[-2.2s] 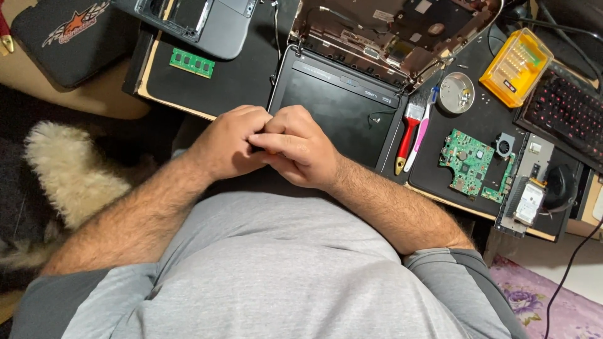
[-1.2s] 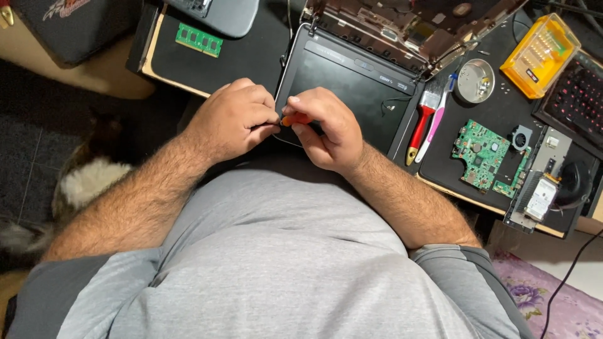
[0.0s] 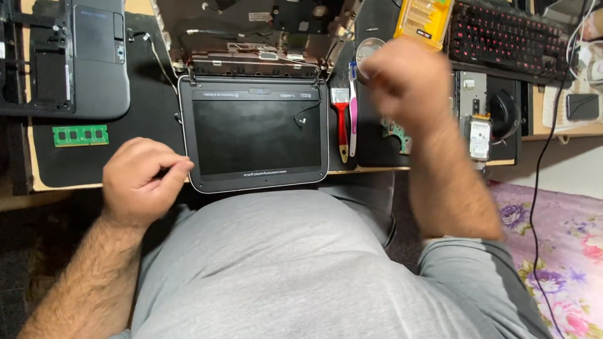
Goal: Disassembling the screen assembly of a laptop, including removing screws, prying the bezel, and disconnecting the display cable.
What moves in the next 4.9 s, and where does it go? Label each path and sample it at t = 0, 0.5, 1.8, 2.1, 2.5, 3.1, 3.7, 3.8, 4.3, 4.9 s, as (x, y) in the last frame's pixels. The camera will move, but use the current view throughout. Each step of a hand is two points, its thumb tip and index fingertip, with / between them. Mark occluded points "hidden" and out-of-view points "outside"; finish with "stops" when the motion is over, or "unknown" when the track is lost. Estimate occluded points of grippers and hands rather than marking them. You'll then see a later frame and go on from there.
orange-handled screwdriver: hidden hidden (228, 74) (211, 58) (209, 71) (194, 83) (195, 73) (190, 74) (194, 80) (188, 80)
left hand: (188, 158)/(185, 169) (195, 166)/(186, 167) (199, 135)/(188, 105) (201, 128)/(187, 103) (199, 126)/(188, 104) (204, 122)/(193, 99) (203, 84)/(202, 73) (204, 85)/(191, 85) (212, 79)/(204, 82) (206, 76)/(195, 78)
right hand: (380, 76)/(364, 73) outside (214, 86)/(197, 51) (209, 63)/(192, 36) (203, 72)/(187, 54) (195, 91)/(175, 69) (197, 71)/(188, 63) (197, 75)/(181, 69) (192, 85)/(174, 64) (186, 83)/(172, 61)

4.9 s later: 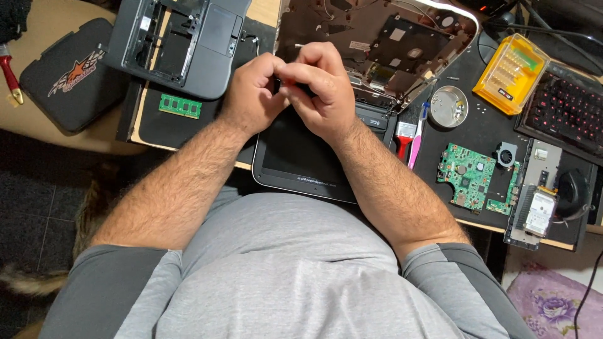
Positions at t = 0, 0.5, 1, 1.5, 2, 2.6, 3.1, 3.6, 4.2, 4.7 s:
orange-handled screwdriver: (286, 82) (285, 85) (287, 85) (288, 85) (290, 85) (295, 79) (297, 74) (307, 77) hidden hidden
left hand: (298, 83)/(285, 81) (296, 90)/(276, 86) (302, 87)/(287, 77) (292, 88)/(288, 85) (294, 88)/(287, 85) (296, 85)/(287, 81) (296, 86)/(289, 77) (279, 95)/(284, 81) (286, 92)/(283, 94) (283, 110)/(273, 113)
right hand: (283, 84)/(280, 64) (282, 89)/(275, 70) (282, 90)/(276, 73) (284, 86)/(279, 72) (285, 85)/(280, 64) (287, 78)/(287, 66) (302, 76)/(293, 58) (309, 73)/(308, 60) (321, 87)/(317, 82) (284, 110)/(281, 104)

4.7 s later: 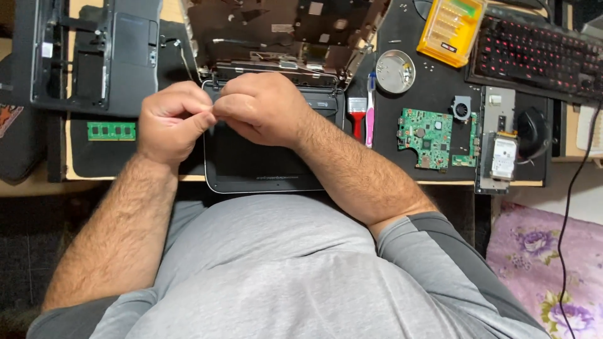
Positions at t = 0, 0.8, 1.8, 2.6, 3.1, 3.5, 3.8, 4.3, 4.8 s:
left hand: (222, 115)/(213, 119) (244, 125)/(237, 134) (242, 120)/(236, 131) (260, 192)/(261, 166) (257, 183)/(255, 182) (253, 190)/(253, 171) (256, 196)/(259, 173) (256, 196)/(261, 177) (265, 194)/(254, 184)
right hand: (219, 115)/(214, 110) (431, 19)/(421, 17) (419, 13)/(417, 13) (329, 193)/(328, 175) (321, 194)/(323, 174) (311, 195)/(314, 176) (312, 197)/(315, 176) (339, 187)/(334, 171) (313, 125)/(320, 106)

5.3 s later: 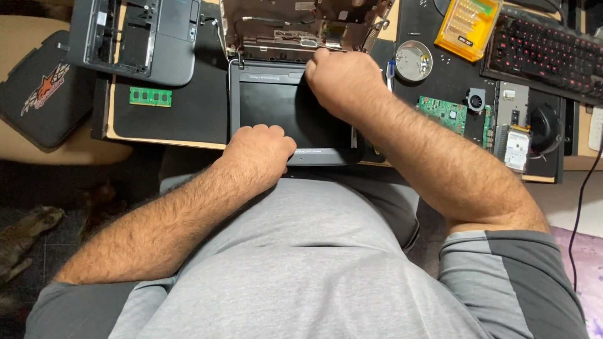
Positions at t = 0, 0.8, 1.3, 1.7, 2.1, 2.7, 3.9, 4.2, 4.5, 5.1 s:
orange-handled screwdriver: hidden (345, 91) hidden hidden hidden hidden (388, 148) (384, 151) (384, 152) (378, 149)
black plastic screen bezel: (294, 114) (287, 139) (263, 143) (139, 69) (100, 24) (134, 13) (180, 39) stops
left hand: (281, 169)/(279, 160) (273, 199)/(259, 180) (254, 201)/(242, 177) (172, 155)/(150, 129) (167, 63)/(136, 49) (213, 38)/(171, 23) (332, 164)/(329, 152) (342, 153)/(339, 148) (345, 151)/(338, 148) (352, 155)/(348, 145)
right hand: (328, 77)/(327, 76) (320, 113)/(322, 81) (345, 102)/(335, 100) (340, 153)/(339, 126) (338, 166)/(336, 142) (337, 170)/(337, 142) (379, 152)/(383, 139) (375, 153)/(380, 141) (374, 153)/(379, 142) (364, 154)/(373, 135)

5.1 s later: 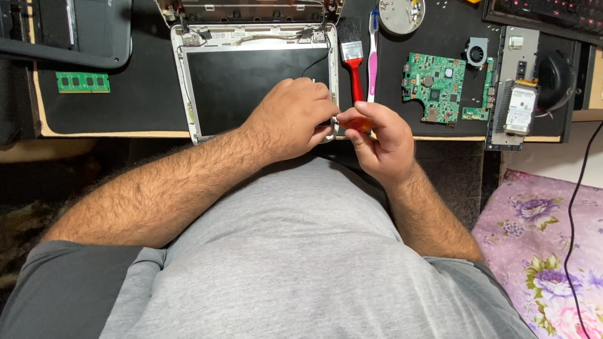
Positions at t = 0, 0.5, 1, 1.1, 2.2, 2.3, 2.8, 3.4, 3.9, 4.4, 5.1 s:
left hand: (331, 130)/(325, 118) (348, 127)/(345, 122) (346, 126)/(349, 124) (349, 128)/(348, 121) (345, 125)/(348, 109) (331, 121)/(334, 110) (327, 122)/(327, 117) (335, 118)/(327, 118) (336, 115)/(331, 114) (340, 105)/(334, 111) (337, 93)/(338, 99)
right hand: (342, 130)/(351, 107) (356, 127)/(346, 107) (364, 122)/(352, 112) (358, 130)/(351, 116) (358, 116)/(357, 98) (365, 115)/(353, 102) (345, 122)/(346, 108) (356, 121)/(358, 113) (374, 117)/(370, 113) (350, 124)/(353, 114) (335, 98)/(335, 97)

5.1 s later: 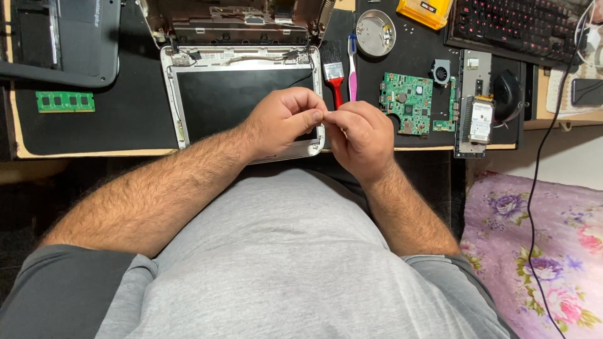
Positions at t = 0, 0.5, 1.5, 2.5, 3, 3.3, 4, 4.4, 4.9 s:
orange-handled screwdriver: hidden (342, 124) hidden hidden hidden hidden hidden hidden (149, 51)
left hand: (325, 110)/(326, 115) (321, 111)/(320, 111) (199, 118)/(192, 126) (217, 110)/(210, 116) (220, 110)/(209, 118) (221, 110)/(210, 119) (221, 113)/(207, 122) (156, 101)/(153, 82) (169, 81)/(168, 81)
right hand: (324, 115)/(324, 114) (323, 115)/(321, 114) outside outside outside outside unknown

